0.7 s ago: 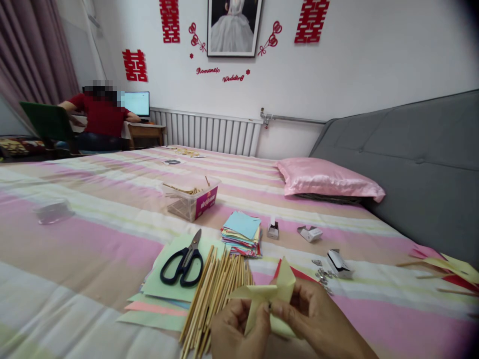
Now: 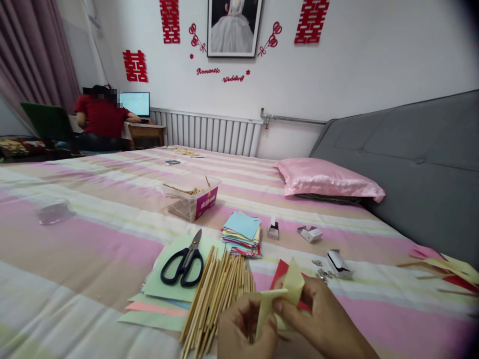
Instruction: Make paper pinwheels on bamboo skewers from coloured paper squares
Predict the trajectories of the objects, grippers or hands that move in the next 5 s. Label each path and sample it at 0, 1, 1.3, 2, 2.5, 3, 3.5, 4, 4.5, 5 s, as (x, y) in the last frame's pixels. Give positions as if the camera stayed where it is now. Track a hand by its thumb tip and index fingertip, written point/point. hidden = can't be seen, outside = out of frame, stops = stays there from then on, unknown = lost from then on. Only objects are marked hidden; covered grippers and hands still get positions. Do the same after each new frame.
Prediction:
pale yellow paper pinwheel: (278, 297) (293, 287) (291, 287) (298, 286) (316, 290) (309, 296) (305, 308) (294, 312) stops
bamboo skewer: hidden hidden hidden (248, 299) (284, 293) (278, 290) (266, 286) (272, 293) stops
right hand: (274, 301)/(273, 302) (295, 289)/(276, 272) (291, 292)/(275, 275) (298, 290)/(284, 283) (314, 291)/(312, 290) (306, 290)/(300, 290) (303, 295)/(300, 298) (298, 298)/(298, 301) stops

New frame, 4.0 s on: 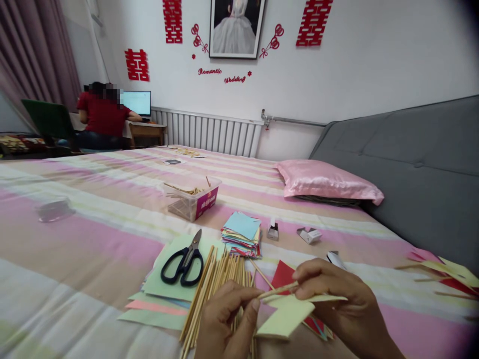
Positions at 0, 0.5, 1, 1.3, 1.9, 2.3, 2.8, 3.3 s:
pale yellow paper pinwheel: (293, 311) (293, 309) (293, 309) (292, 310) (292, 310) (293, 308) (294, 301) (265, 257)
bamboo skewer: (272, 292) (274, 293) (274, 293) (275, 293) (275, 293) (276, 296) (268, 302) (250, 286)
left hand: (260, 300)/(268, 292) (260, 303)/(269, 294) (260, 302)/(269, 292) (261, 302)/(271, 294) (262, 302)/(272, 298) (263, 303)/(274, 296) (267, 308)/(278, 300) (251, 289)/(254, 291)
right hand: (298, 298)/(298, 301) (299, 301)/(302, 303) (298, 300)/(301, 302) (299, 299)/(302, 302) (301, 299)/(304, 304) (302, 297)/(303, 302) (300, 293)/(312, 294) (333, 260)/(328, 244)

